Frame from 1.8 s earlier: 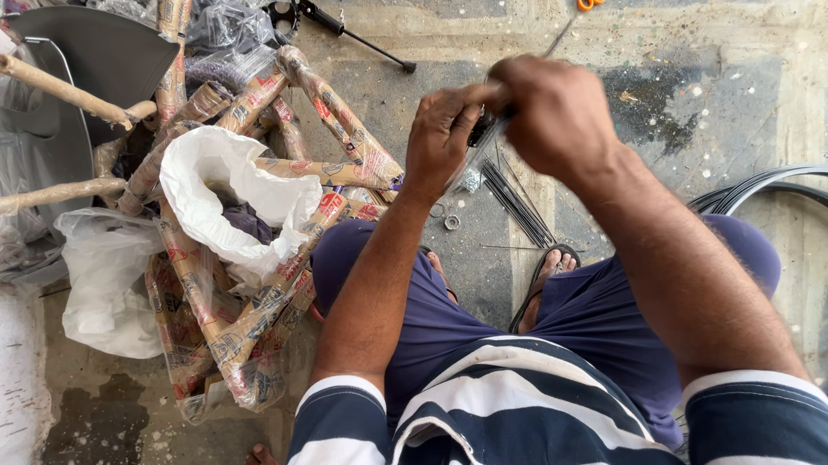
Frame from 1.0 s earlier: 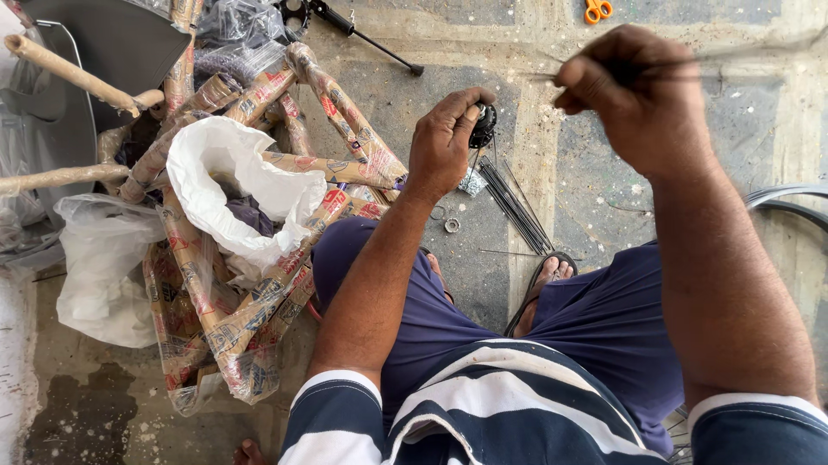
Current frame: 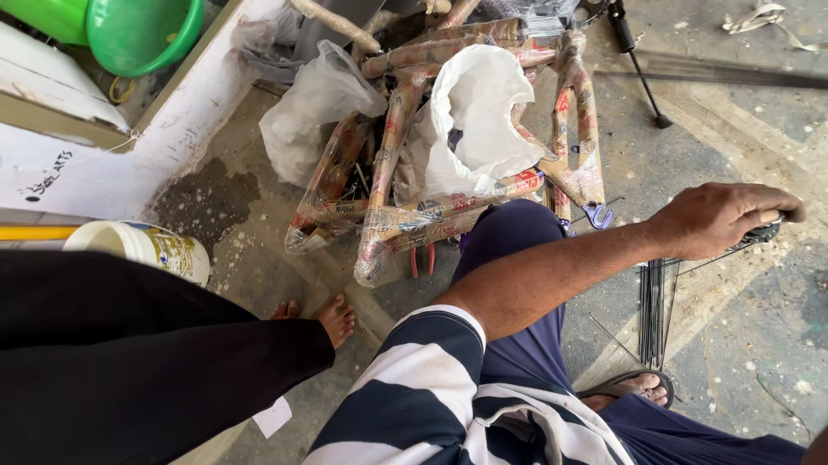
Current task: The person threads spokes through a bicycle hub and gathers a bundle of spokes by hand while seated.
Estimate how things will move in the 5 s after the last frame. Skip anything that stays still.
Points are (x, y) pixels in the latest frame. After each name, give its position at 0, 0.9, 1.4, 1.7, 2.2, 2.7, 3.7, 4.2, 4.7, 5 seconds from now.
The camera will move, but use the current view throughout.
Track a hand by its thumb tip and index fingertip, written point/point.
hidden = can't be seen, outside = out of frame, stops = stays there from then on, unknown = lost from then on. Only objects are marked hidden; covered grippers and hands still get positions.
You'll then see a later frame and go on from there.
black bicycle hub: (759, 229) (745, 236) (753, 237) (748, 236) (749, 234) (747, 238) (727, 242) (725, 243) (742, 247) (748, 249)
left hand: (792, 216)/(823, 195) (756, 215)/(777, 219) (759, 217)/(785, 218) (757, 216)/(782, 219) (757, 213)/(783, 213) (760, 224)/(780, 225) (765, 242)/(763, 225) (766, 244)/(764, 228) (771, 247)/(770, 232) (774, 250)/(773, 234)
right hand: (817, 150)/(795, 136) outside outside outside outside outside outside outside outside outside

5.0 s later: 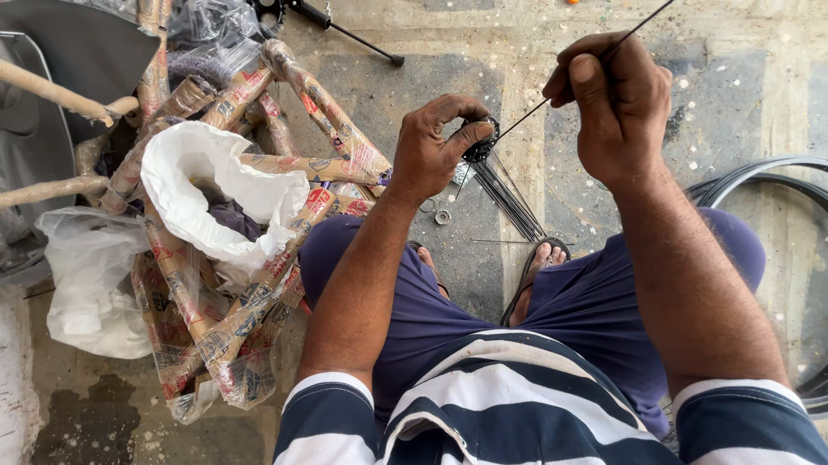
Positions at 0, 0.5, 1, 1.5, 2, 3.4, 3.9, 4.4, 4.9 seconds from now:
black bicycle hub: (480, 139) (482, 139) (484, 144) (575, 146) (552, 196) (485, 158) (471, 114) (428, 107) (467, 141)
small bunch of black spokes: (585, 67) (507, 108) hidden hidden hidden hidden hidden hidden hidden
large bundle of black spokes: (510, 200) (510, 200) (510, 200) (510, 200) (510, 200) (486, 186) (485, 185) (548, 118) (597, 115)
left hand: (492, 129)/(485, 117) (490, 129)/(485, 116) (498, 121)/(489, 116) (600, 181)/(597, 162) (532, 116)/(579, 146) (444, 138)/(437, 144) (416, 101)/(409, 111) (390, 104)/(354, 97) (397, 112)/(391, 126)
right hand: (584, 57)/(571, 68) (499, 96)/(511, 102) (500, 176)/(513, 110) (542, 125)/(536, 115) (573, 138)/(574, 123) (492, 201)/(517, 184) (499, 187)/(504, 184) (543, 144)/(544, 136) (584, 115)/(586, 112)

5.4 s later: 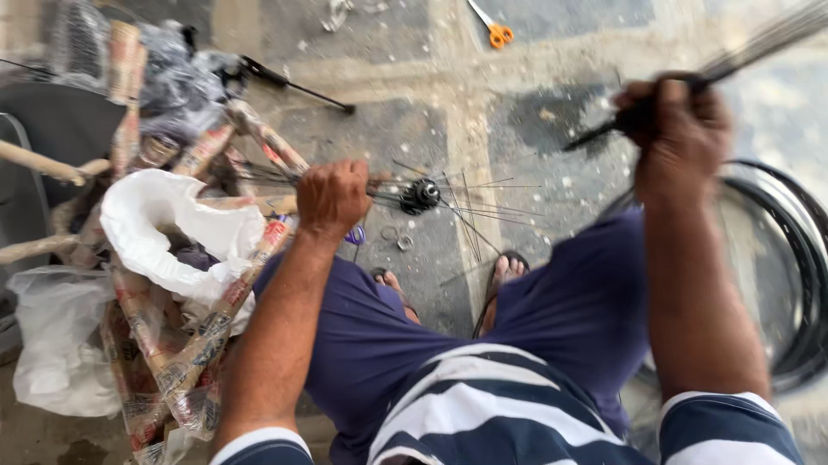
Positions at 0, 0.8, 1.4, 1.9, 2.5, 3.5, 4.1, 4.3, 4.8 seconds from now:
black bicycle hub: (420, 196) (401, 213) (401, 224) (390, 226) (396, 209) (390, 209) (378, 218) (376, 217) (372, 226)
large bundle of black spokes: (692, 84) (648, 159) (525, 133) (457, 196) (485, 155) (434, 188) (428, 175) (413, 179) (403, 168)
left hand: (358, 174)/(353, 182) (359, 183)/(329, 192) (367, 189)/(331, 194) (361, 193)/(321, 197) (363, 179)/(325, 188) (356, 179)/(320, 188) (349, 184)/(310, 195) (349, 183)/(310, 195) (347, 188)/(302, 198)
right hand: (678, 84)/(673, 84) (669, 153)/(645, 163) (491, 151)/(479, 149) (406, 202)/(399, 196) (442, 166)/(441, 165) (389, 189)/(391, 184) (387, 169)/(395, 178) (380, 183)/(386, 183) (368, 166)/(377, 175)

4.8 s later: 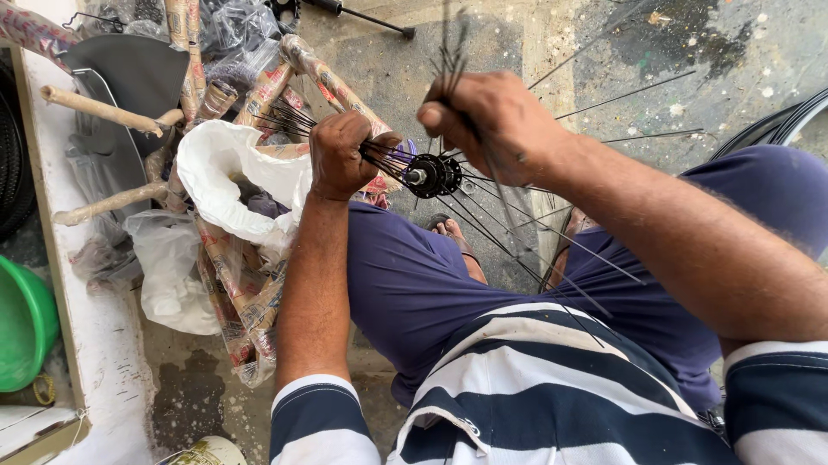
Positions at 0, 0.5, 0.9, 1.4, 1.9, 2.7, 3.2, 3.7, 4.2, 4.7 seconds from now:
black bicycle hub: (431, 176) (439, 163) (452, 141) (453, 134) (458, 123) (450, 112) (454, 110) (448, 110) stops
large bundle of black spokes: (466, 110) (510, 98) (537, 97) (498, 118) (562, 70) (588, 58) (551, 63) (490, 97) (515, 70) (489, 67)
left hand: (403, 134)/(356, 146) (406, 128)/(363, 142) (410, 119)/(375, 133) (413, 114)/(374, 127) (415, 103)/(380, 118) (391, 101)/(372, 114) (381, 100)/(374, 114) (386, 101)/(367, 115) (385, 98)/(366, 120) (373, 105)/(364, 118)
right hand: (424, 112)/(434, 120) (469, 53)/(466, 73) (485, 77)/(491, 89) (466, 98)/(479, 104) (525, 49)/(515, 72) (517, 70)/(518, 70) (495, 68)/(497, 73) (452, 74)/(472, 77) (470, 61)/(477, 88) (447, 77)/(478, 99)

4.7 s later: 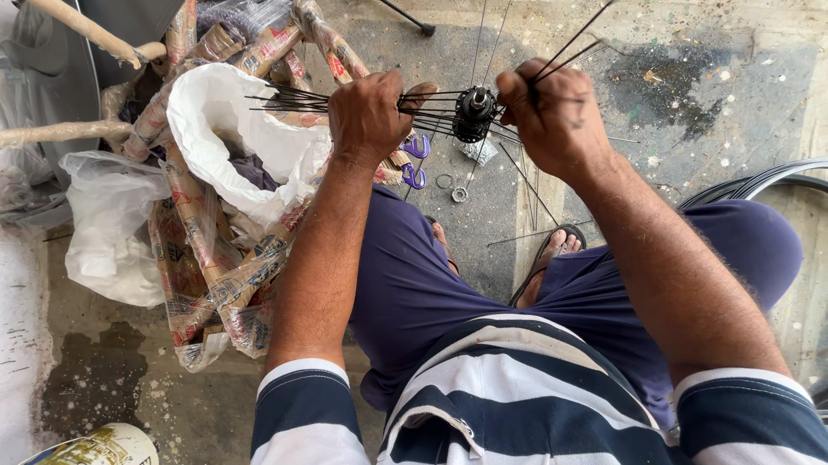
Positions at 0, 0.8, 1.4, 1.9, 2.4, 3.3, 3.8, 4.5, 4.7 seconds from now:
large bundle of black spokes: (541, 80) (620, 114) (572, 97) (572, 92) (578, 69) (552, 83) (560, 87) stops
left hand: (401, 91)/(389, 102) (406, 90)/(395, 101) (422, 90)/(397, 98) (404, 98)/(395, 97) (409, 93)/(393, 100) (404, 96)/(392, 102) (414, 85)/(393, 105) (422, 92)/(390, 109) (427, 93)/(389, 111)
right hand: (501, 80)/(518, 109) (576, 79)/(567, 87) (521, 60)/(530, 74) (518, 57)/(525, 72) (561, 55)/(547, 58) (513, 95)/(508, 107) (517, 101)/(516, 110) (530, 97)/(520, 113) (526, 94)/(519, 113)

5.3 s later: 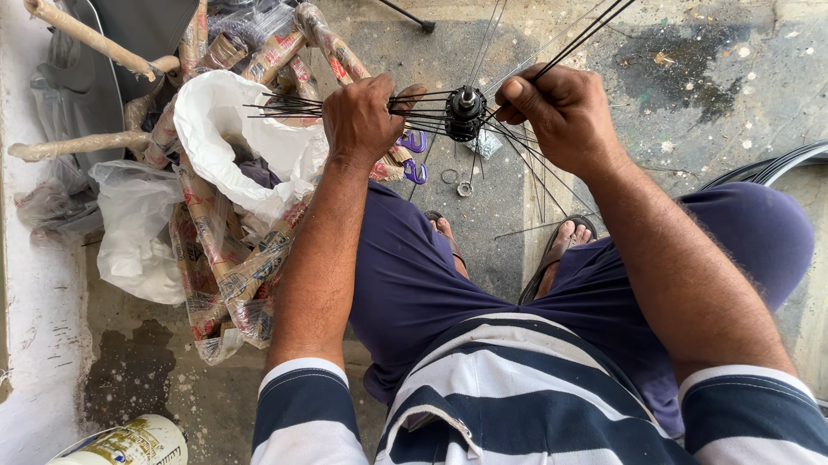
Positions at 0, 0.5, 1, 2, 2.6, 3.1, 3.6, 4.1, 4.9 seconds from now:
black bicycle hub: (464, 112) (464, 115) (467, 115) (574, 27) (616, 55) (500, 4) (564, 105) (514, 93) (450, 102)
large bundle of black spokes: (549, 68) (549, 74) (529, 64) (726, 82) hidden hidden hidden hidden (605, 49)
left hand: (420, 86)/(384, 104) (412, 88)/(384, 106) (397, 93)/(385, 104) outside unknown
right hand: (509, 84)/(503, 95) (492, 110)/(498, 104) (518, 89)/(523, 86) outside (693, 85)/(540, 61) (617, 69)/(615, 57) outside (689, 148)/(676, 73) (521, 41)/(528, 48)

